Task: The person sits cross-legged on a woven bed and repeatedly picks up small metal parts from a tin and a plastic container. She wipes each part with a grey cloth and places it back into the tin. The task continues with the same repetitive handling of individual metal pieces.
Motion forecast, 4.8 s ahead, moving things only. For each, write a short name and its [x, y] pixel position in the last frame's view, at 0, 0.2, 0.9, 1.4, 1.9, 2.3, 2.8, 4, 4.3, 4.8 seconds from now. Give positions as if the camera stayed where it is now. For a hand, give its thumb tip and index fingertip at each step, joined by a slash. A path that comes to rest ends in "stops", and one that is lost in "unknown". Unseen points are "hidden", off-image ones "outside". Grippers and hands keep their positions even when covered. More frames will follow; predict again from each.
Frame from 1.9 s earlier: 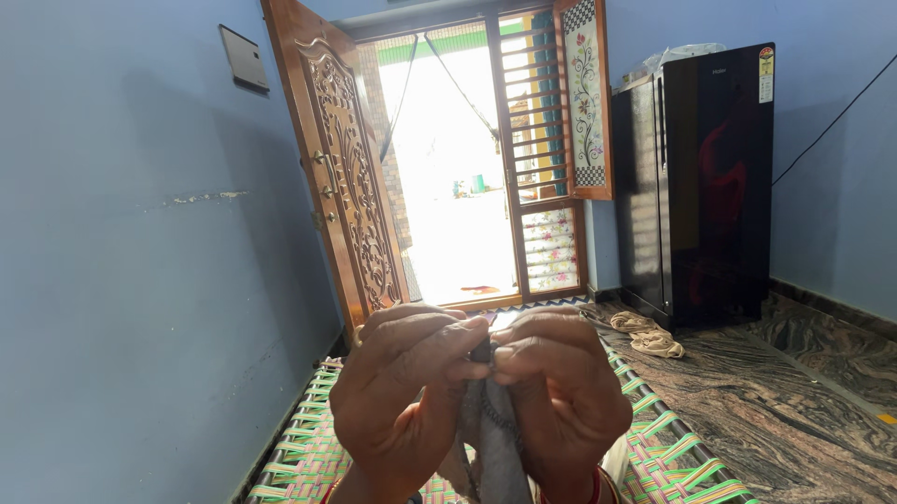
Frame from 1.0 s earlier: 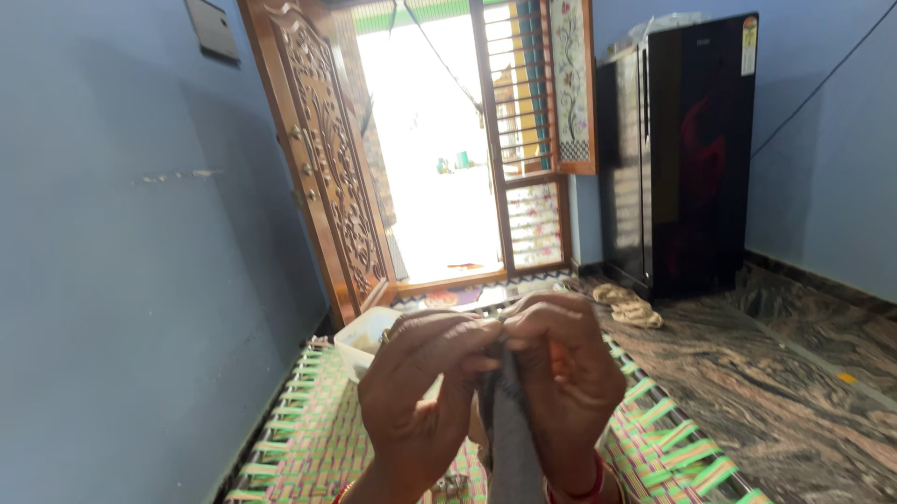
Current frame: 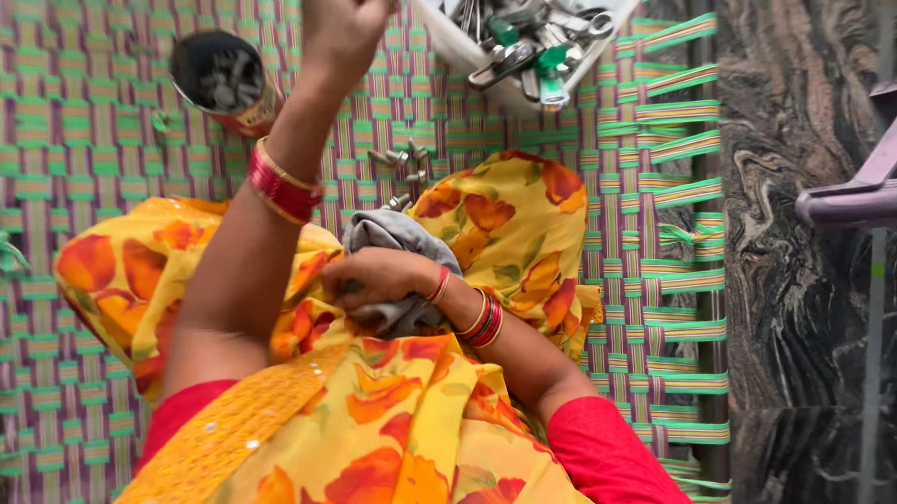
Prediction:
grey cloth: [399, 266] [409, 266] [429, 272] [439, 271] [442, 265] [439, 265] [444, 272] [430, 298] [431, 297] [443, 255]
steel bolt: [380, 157] [391, 157] hidden hidden hidden hidden [415, 179] hidden hidden hidden
steel bolt: hidden hidden hidden hidden hidden hidden hidden [441, 203] [415, 166] [407, 182]
right hand: [341, 306]/[337, 297] [358, 333]/[347, 320] [417, 187]/[412, 183] [420, 189]/[427, 176] [435, 183]/[429, 180] [437, 179]/[421, 184] [430, 184]/[420, 195] [394, 288]/[386, 266] [392, 281]/[384, 260] [436, 169]/[429, 156]

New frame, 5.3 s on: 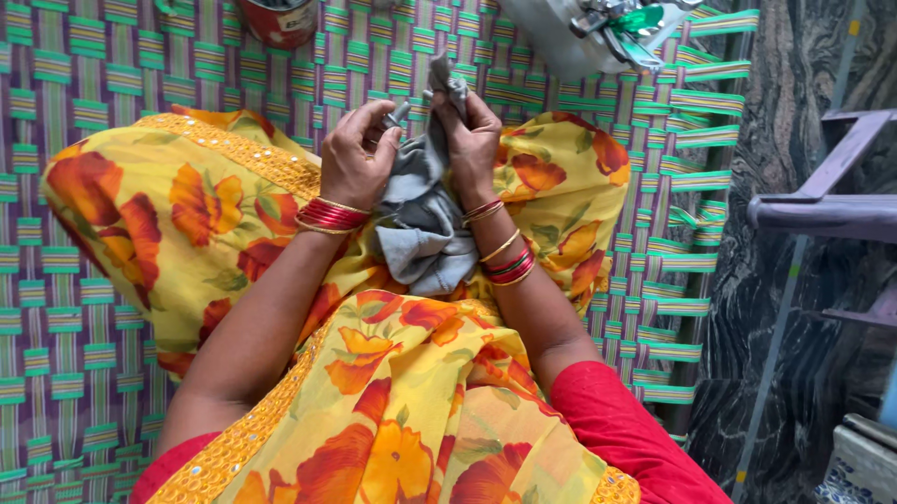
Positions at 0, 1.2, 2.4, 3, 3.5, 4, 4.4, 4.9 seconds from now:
grey cloth: [423, 213] [418, 231] [418, 219] [409, 223] [416, 218] [418, 221] [415, 235] [397, 257]
left hand: [395, 130]/[390, 105] [397, 130]/[401, 138] [398, 128]/[400, 118] [369, 107]/[378, 106] [399, 126]/[403, 113] [406, 142]/[399, 115] [401, 135]/[398, 109] outside
right hand: [426, 101]/[427, 103] [407, 126]/[396, 114] [425, 115]/[418, 101] [412, 131]/[412, 110] [428, 111]/[412, 99] [422, 114]/[416, 109] [411, 126]/[395, 127] [334, 195]/[338, 194]

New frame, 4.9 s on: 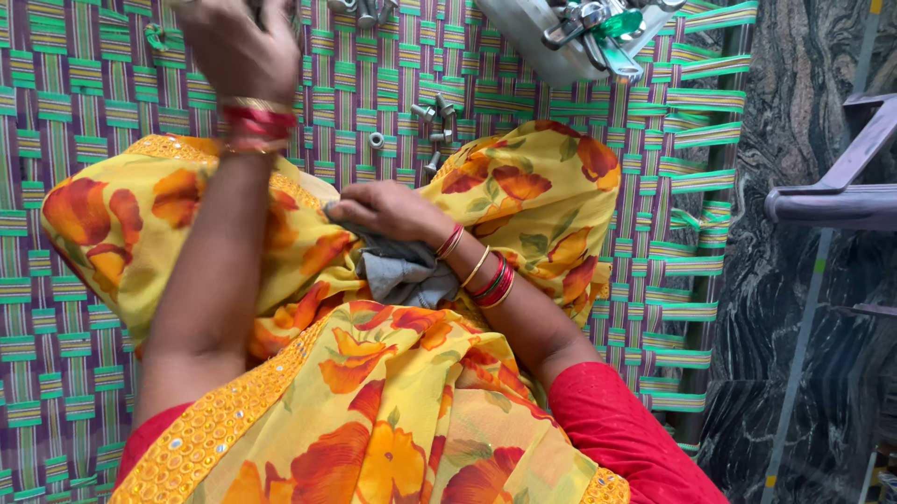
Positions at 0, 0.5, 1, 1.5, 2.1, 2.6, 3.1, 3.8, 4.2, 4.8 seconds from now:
grey cloth: [401, 266] [397, 267] [411, 232] [419, 238] [424, 224] [425, 226] [424, 225] [420, 228] [418, 231] [419, 224]
small metal nut: [376, 140] [374, 143] [386, 119] [396, 126] [400, 117] [407, 122] [405, 121] [406, 122] [413, 132] [402, 126]
left hand: [271, 2]/outside [375, 150]/[377, 138] [371, 119]/[385, 111] [389, 125]/[391, 117] [394, 117]/[394, 107] [400, 120]/[398, 113] [401, 127]/[398, 112] [401, 133]/[403, 115] [406, 138]/[409, 115] [400, 137]/[397, 116]
right hand: [337, 210]/[342, 208] [342, 211]/[339, 203] [402, 126]/[397, 117] [397, 140]/[396, 131] [408, 130]/[403, 121] [411, 129]/[404, 128] [415, 127]/[412, 122] [415, 126]/[410, 124] [417, 124]/[409, 119] [411, 126]/[406, 116]

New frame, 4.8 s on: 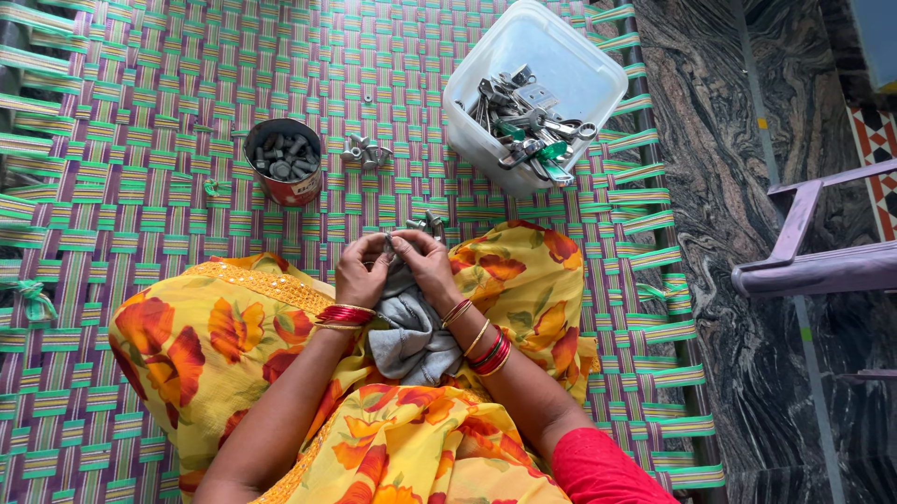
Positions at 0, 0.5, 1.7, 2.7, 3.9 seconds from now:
grey cloth: [411, 322] [404, 324] [414, 330] [406, 336] [399, 362]
left hand: [388, 252]/[385, 237] [386, 245]/[386, 232] [395, 249]/[387, 234] [382, 251]/[377, 235] [419, 252]/[437, 222]
right hand: [396, 243]/[392, 236] [394, 243]/[393, 244] [405, 243]/[399, 245] [388, 255]/[382, 240] [351, 323]/[341, 315]

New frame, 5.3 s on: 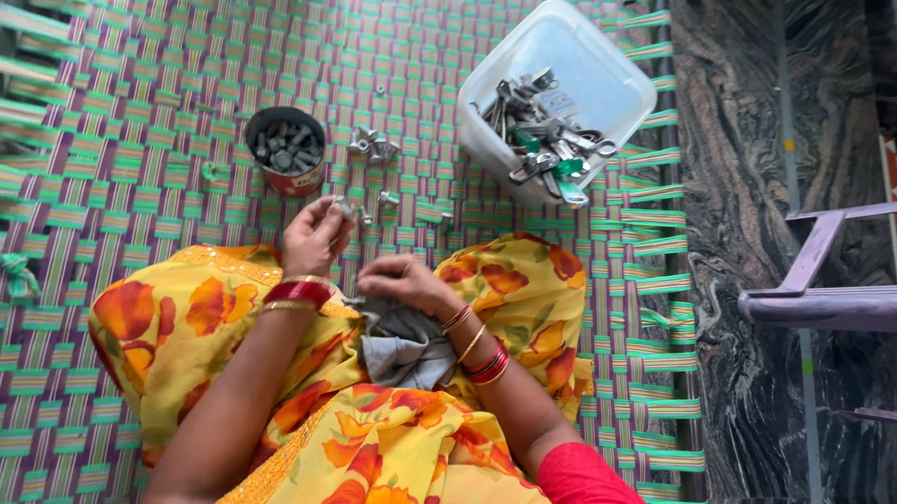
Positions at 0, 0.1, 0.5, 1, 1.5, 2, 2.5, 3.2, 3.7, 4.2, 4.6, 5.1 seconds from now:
grey cloth: [402, 343] [405, 335] [401, 326] [401, 346] [400, 346] [399, 344] [396, 342] [396, 340] [390, 356] [381, 357] [385, 343] [396, 326]
steel bolt: [343, 209] [337, 227] [364, 243] [383, 256] [377, 254] [375, 250] [371, 252] [372, 247] [310, 183] hidden hidden hidden
steel bolt: [364, 217] [364, 217] [364, 217] [364, 217] [364, 217] [364, 217] [364, 217] [364, 217] [364, 217] [352, 223] [346, 226] hidden
left hand: [336, 208]/[337, 203] [330, 226]/[329, 221] [358, 249]/[351, 242] [387, 262]/[377, 254] [381, 259]/[388, 248] [384, 258]/[381, 238] [374, 260]/[372, 223] [378, 258]/[366, 221] [313, 191]/[302, 177] [345, 243]/[341, 218] [343, 239]/[340, 225] [382, 247]/[385, 255]
right hand: [368, 284]/[362, 284] [382, 255]/[376, 254] [431, 230]/[437, 222] [389, 265]/[380, 254] [390, 256]/[377, 258] [392, 258]/[379, 255] [383, 255]/[383, 244] [385, 257]/[383, 244] [355, 290]/[357, 287] [341, 316]/[339, 309] [357, 288]/[353, 283] [392, 236]/[393, 236]

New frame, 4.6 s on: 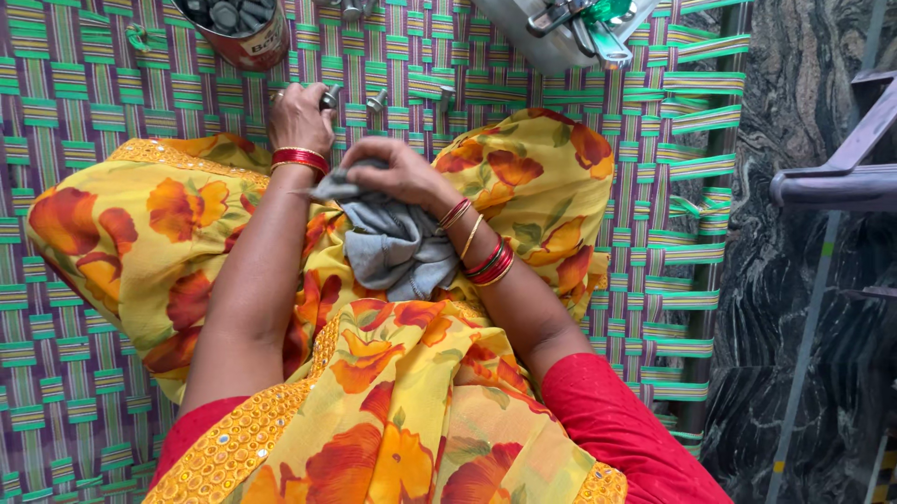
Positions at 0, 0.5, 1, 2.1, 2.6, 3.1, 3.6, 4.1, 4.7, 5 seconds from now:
grey cloth: [392, 241] [403, 221] [403, 211] [407, 211] [406, 220] [403, 214] [406, 219] [409, 217] [408, 207] [405, 231]
steel bolt: [329, 98] hidden hidden [375, 124] [379, 123] [384, 123] [389, 122] [373, 114] [354, 111] [371, 112]
left hand: [329, 111]/[322, 93] [379, 123]/[383, 132] [355, 109]/[371, 115] [364, 109]/[372, 142] [388, 122]/[376, 139] [368, 103]/[373, 130] [402, 136]/[401, 109] [364, 109]/[383, 113] [375, 113]/[346, 71] [388, 129]/[368, 72]
right hand: [353, 177]/[347, 171] [391, 108]/[392, 108] [388, 117]/[384, 112] [404, 102]/[395, 109] [392, 105]/[385, 107] [387, 119]/[376, 105] [403, 109]/[389, 115] [396, 119]/[382, 129] [426, 103]/[418, 96] [385, 124]/[382, 110]

